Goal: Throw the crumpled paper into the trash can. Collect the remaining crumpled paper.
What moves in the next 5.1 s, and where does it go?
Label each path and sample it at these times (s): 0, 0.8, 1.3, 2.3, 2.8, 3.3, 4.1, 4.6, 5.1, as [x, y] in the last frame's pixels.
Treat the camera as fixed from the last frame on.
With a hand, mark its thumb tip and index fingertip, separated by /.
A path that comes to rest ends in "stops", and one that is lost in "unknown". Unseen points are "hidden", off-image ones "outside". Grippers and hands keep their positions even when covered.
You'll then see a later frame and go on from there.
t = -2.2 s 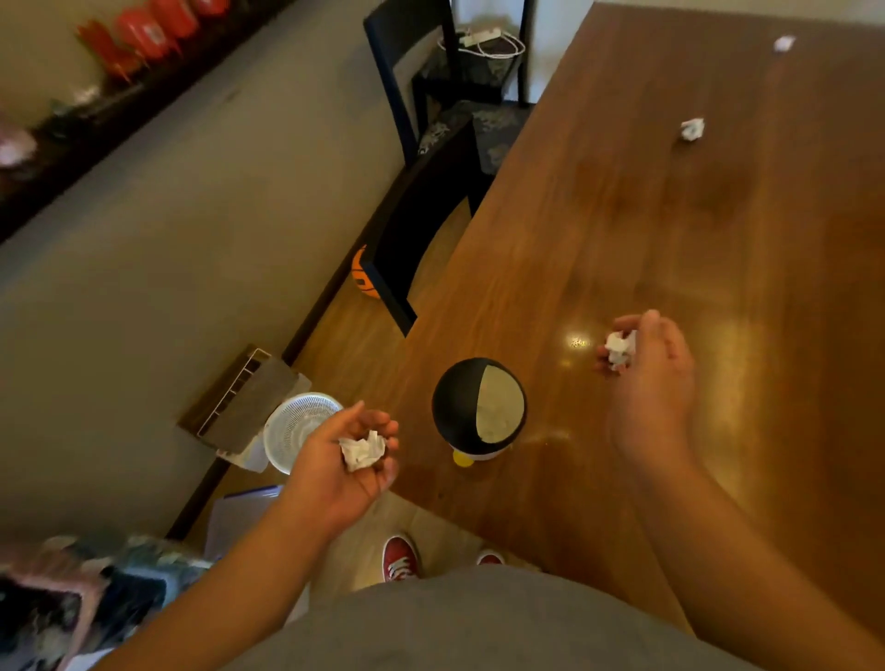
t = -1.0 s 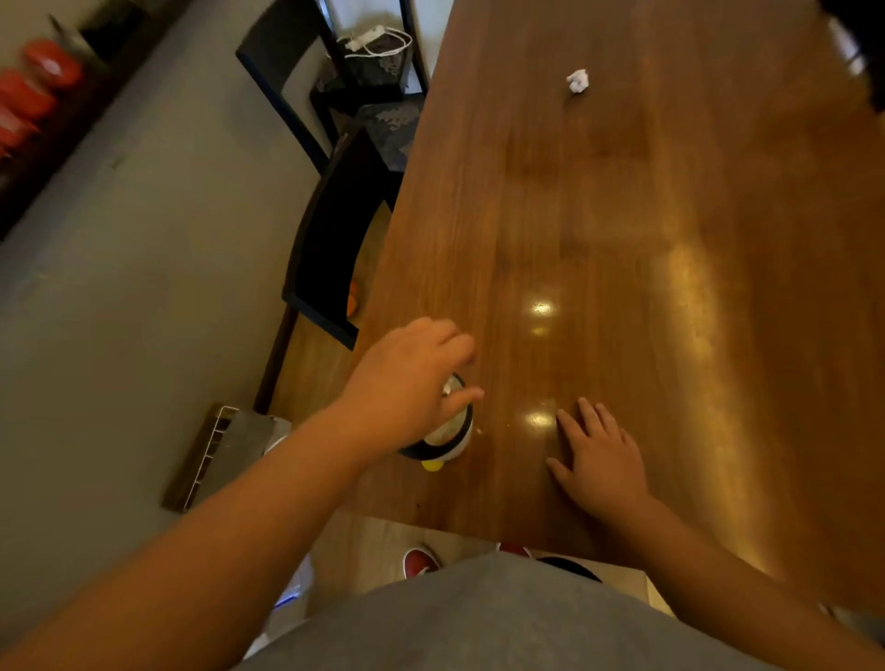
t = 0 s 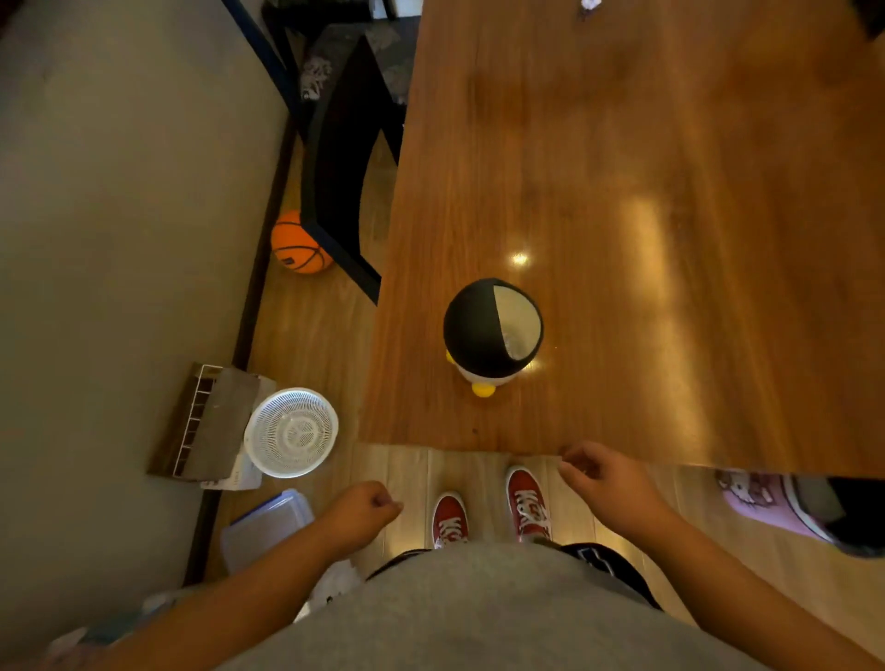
left hand: [401, 505]/[389, 516] [577, 591]/[563, 595] outside outside outside outside outside outside outside
right hand: [558, 467]/[557, 464] outside outside outside outside outside outside outside outside

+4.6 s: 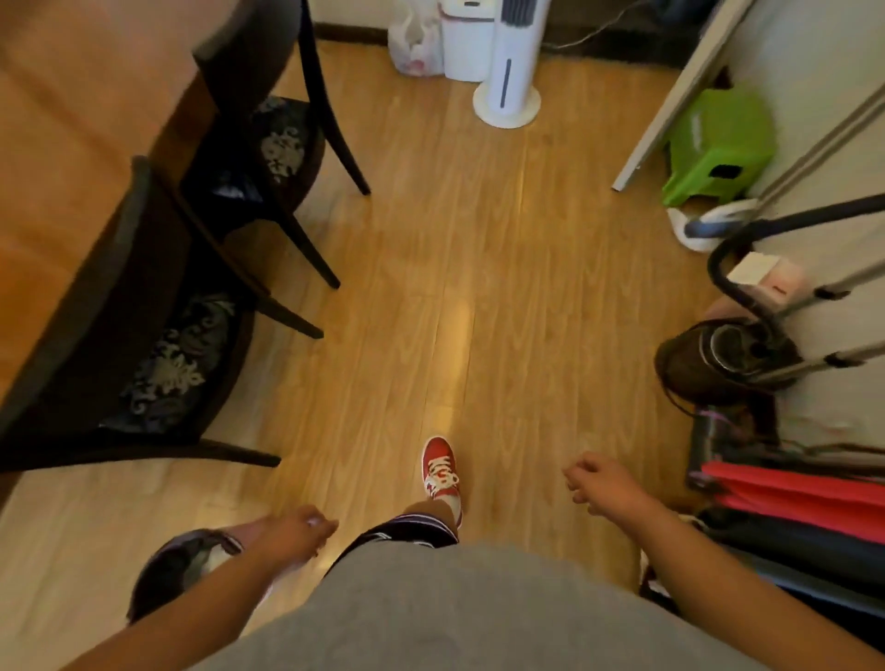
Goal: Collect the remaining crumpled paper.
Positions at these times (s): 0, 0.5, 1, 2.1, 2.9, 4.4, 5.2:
left hand: [335, 523]/[328, 538] [411, 317]/[404, 331] [413, 243]/[408, 257] outside/[326, 5] outside [31, 13]/[25, 22] outside
right hand: [563, 469]/[565, 479] [612, 376]/[619, 389] [585, 215]/[593, 223] [431, 7]/[435, 14] outside outside outside

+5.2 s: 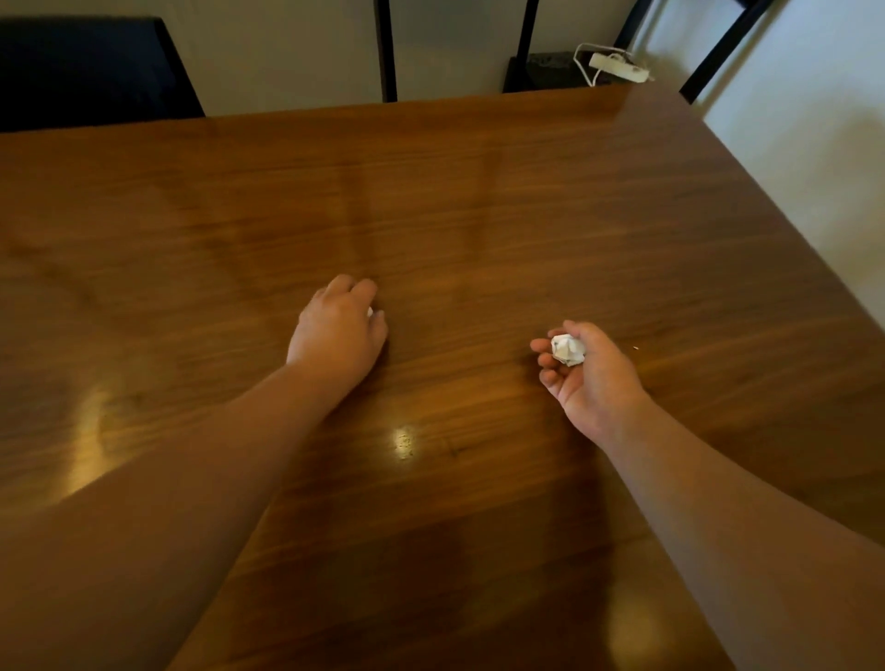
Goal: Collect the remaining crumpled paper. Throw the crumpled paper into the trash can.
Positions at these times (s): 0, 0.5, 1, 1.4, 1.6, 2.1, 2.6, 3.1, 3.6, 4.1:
crumpled white paper ball: [568, 350] [558, 429] outside outside hidden hidden hidden hidden hidden hidden
crumpled white paper ball: [369, 313] [296, 546] outside hidden hidden hidden hidden hidden hidden hidden
left hand: [382, 309]/[377, 299] [290, 475]/[322, 504] outside unknown
right hand: [561, 327]/[545, 334] [548, 403]/[526, 410] outside outside outside unknown

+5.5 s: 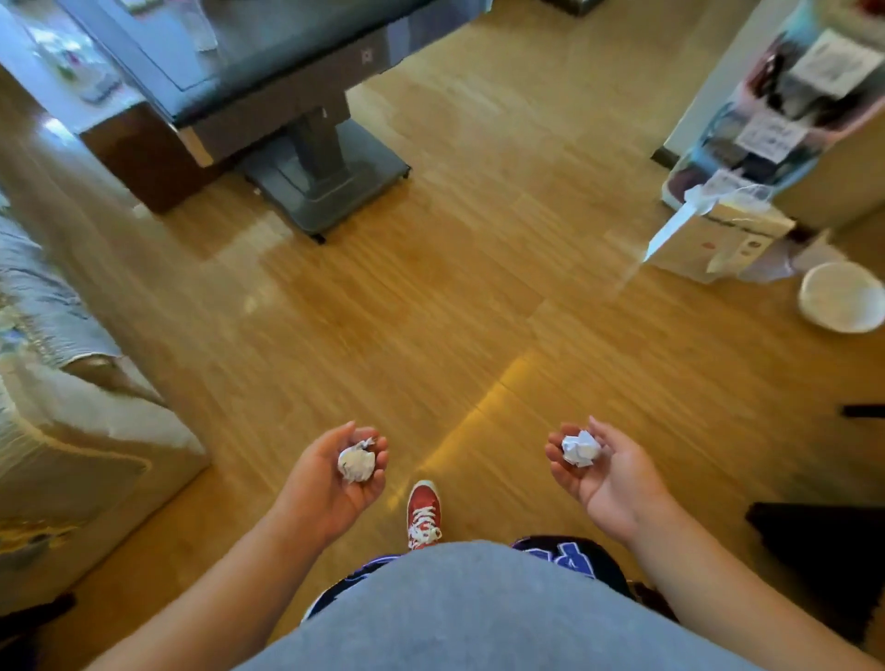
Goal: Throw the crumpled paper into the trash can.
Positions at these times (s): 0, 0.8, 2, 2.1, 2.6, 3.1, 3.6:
crumpled white paper ball: [581, 448] [785, 347] outside outside outside outside hidden
crumpled white paper ball: [357, 462] [630, 226] outside outside outside outside outside
left hand: [361, 427]/[378, 438] [641, 209]/[651, 219] outside outside outside outside outside
right hand: [582, 422]/[560, 432] [793, 332]/[772, 329] outside outside outside outside outside

